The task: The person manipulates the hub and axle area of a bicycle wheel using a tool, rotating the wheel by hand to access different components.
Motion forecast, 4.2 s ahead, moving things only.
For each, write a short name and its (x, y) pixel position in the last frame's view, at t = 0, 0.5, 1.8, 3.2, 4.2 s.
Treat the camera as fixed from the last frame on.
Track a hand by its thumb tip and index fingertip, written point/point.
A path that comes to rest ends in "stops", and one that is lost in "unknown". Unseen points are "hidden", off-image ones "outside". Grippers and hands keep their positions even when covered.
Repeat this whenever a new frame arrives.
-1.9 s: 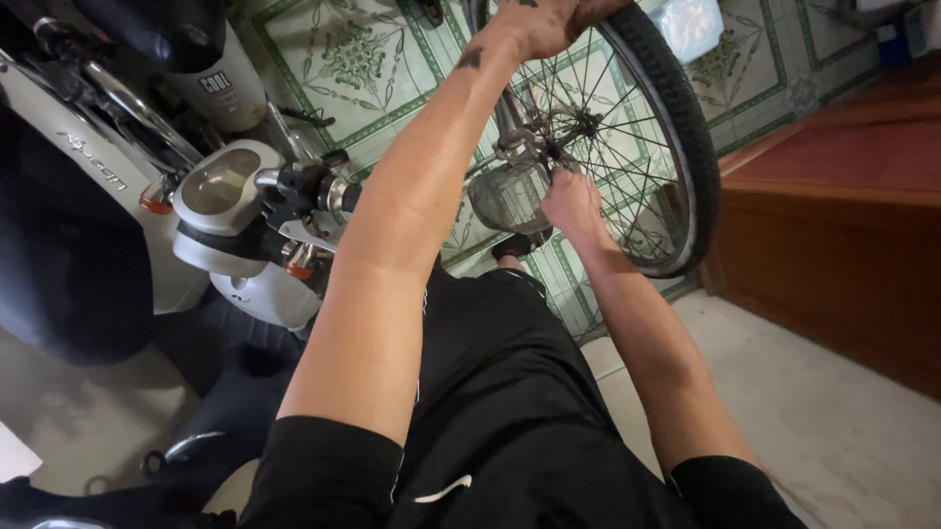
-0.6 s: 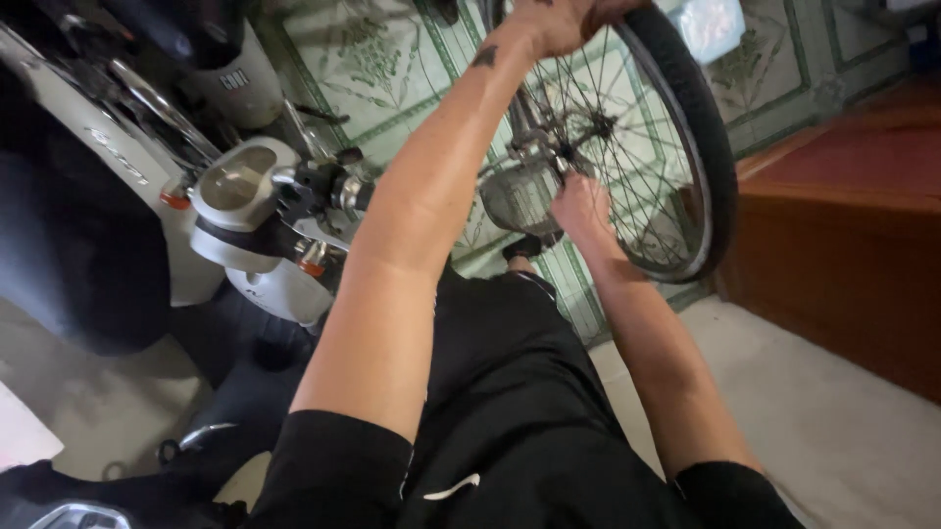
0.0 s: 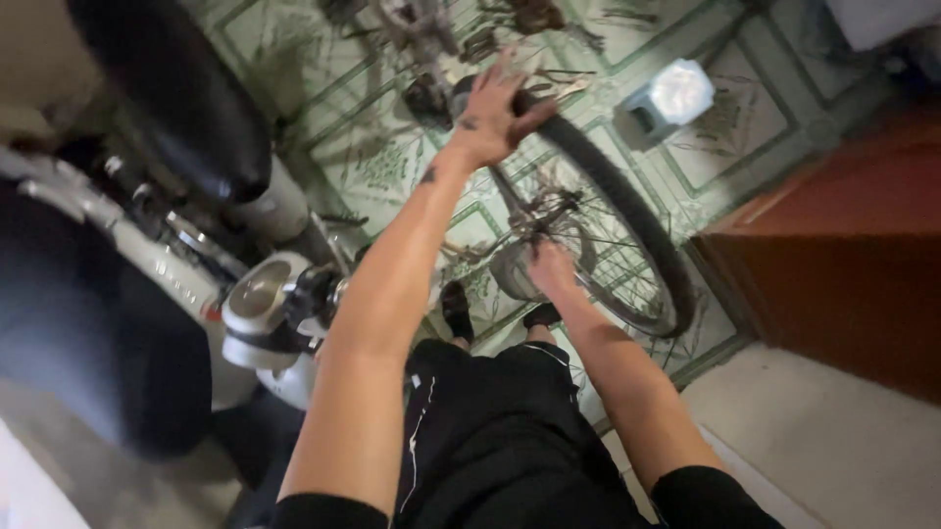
spoked bicycle wheel with black tire: (570, 209) (599, 218) hidden (582, 206) (583, 214)
small metal wrench: (535, 245) (540, 248) (553, 243) (543, 246) (556, 260)
right hand: (529, 247)/(538, 250) (535, 251)/(538, 244) (552, 264)/(555, 256) (536, 246)/(540, 245) (552, 278)/(558, 272)

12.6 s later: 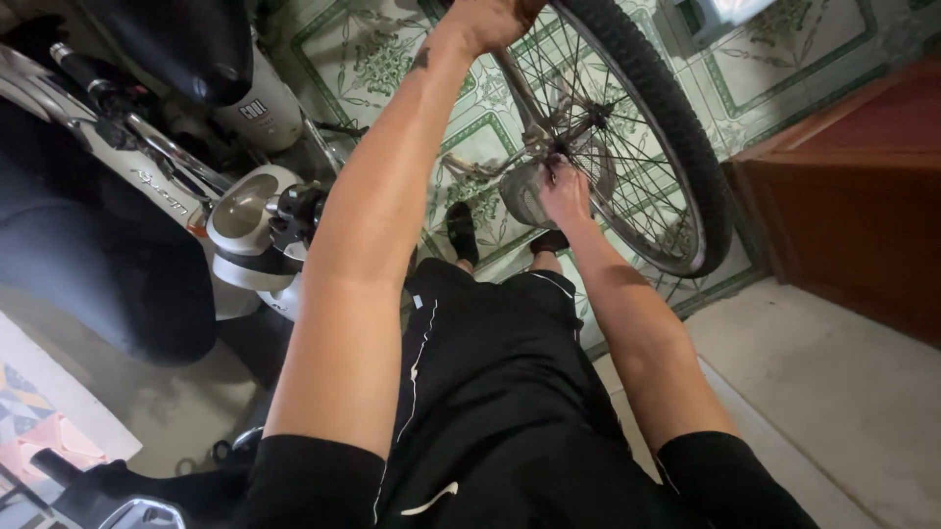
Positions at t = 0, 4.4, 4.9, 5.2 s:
spoked bicycle wheel with black tire: (600, 118) hidden (569, 135) (558, 138)
small metal wrench: (551, 168) (552, 189) (545, 186) (535, 181)
right hand: (544, 167)/(545, 164) (545, 208)/(551, 197) (543, 199)/(546, 188) (532, 200)/(539, 192)

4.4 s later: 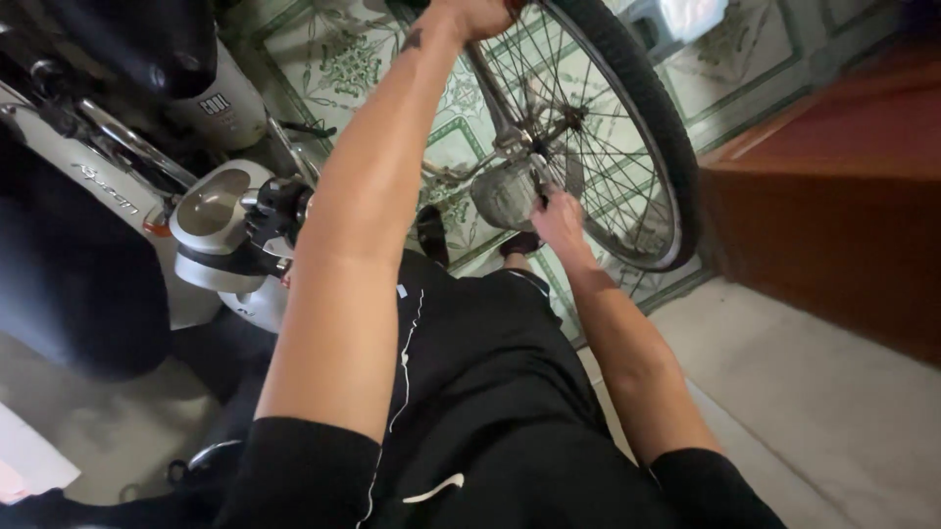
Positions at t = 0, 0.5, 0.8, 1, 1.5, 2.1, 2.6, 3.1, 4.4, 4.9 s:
small metal wrench: (543, 179) (540, 175) (530, 170) (532, 172) (539, 175) (517, 171) (535, 177) (539, 170) stops
right hand: (537, 198)/(541, 187) (539, 187)/(541, 177) (527, 188)/(533, 181) (528, 191)/(532, 183) (538, 190)/(542, 183) (511, 172)/(512, 170) (528, 188)/(533, 179) stops

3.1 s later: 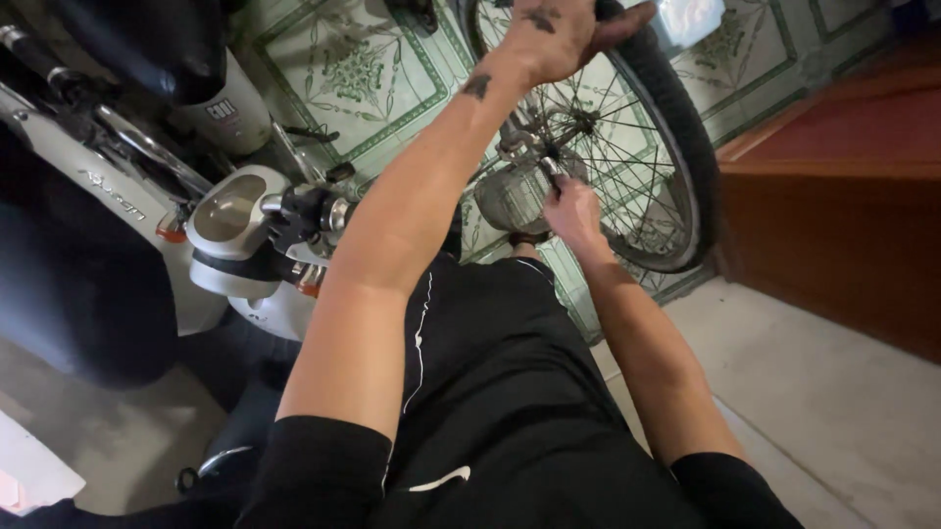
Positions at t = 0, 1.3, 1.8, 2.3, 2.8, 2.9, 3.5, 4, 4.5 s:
left hand: (614, 27)/(622, 14) outside/(639, 23) outside/(601, 48) (589, 47)/(585, 46) (587, 48)/(596, 41) (610, 40)/(615, 40) (623, 35)/(617, 47) (625, 20)/(616, 55) (617, 3)/(601, 61)

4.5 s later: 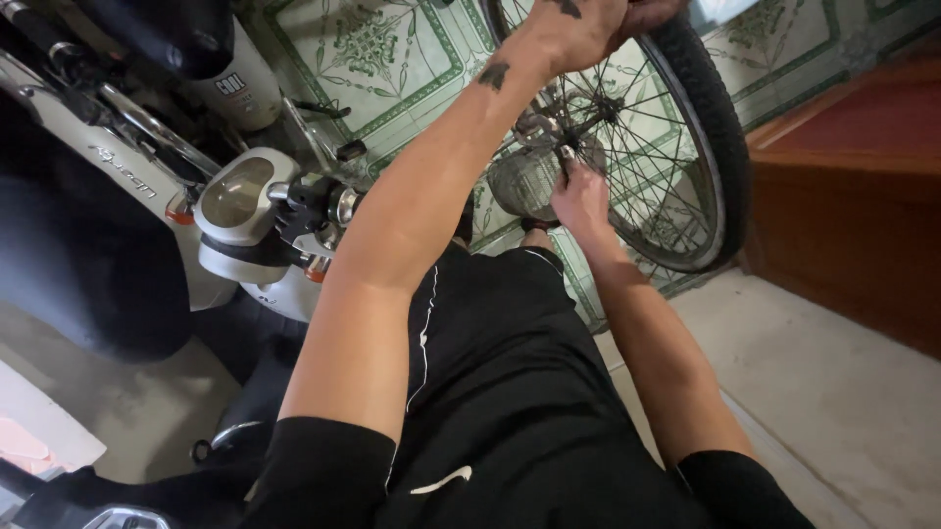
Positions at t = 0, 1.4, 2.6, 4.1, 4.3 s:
small metal wrench: (569, 162) (564, 164) (549, 164) (561, 163) (562, 163)
left hand: outside/(622, 40) (633, 0)/(641, 9) (649, 13)/outside outside outside/(640, 7)
right hand: (560, 173)/(564, 166) (558, 180)/(561, 170) (541, 162)/(548, 169) (559, 180)/(563, 169) (557, 175)/(560, 166)

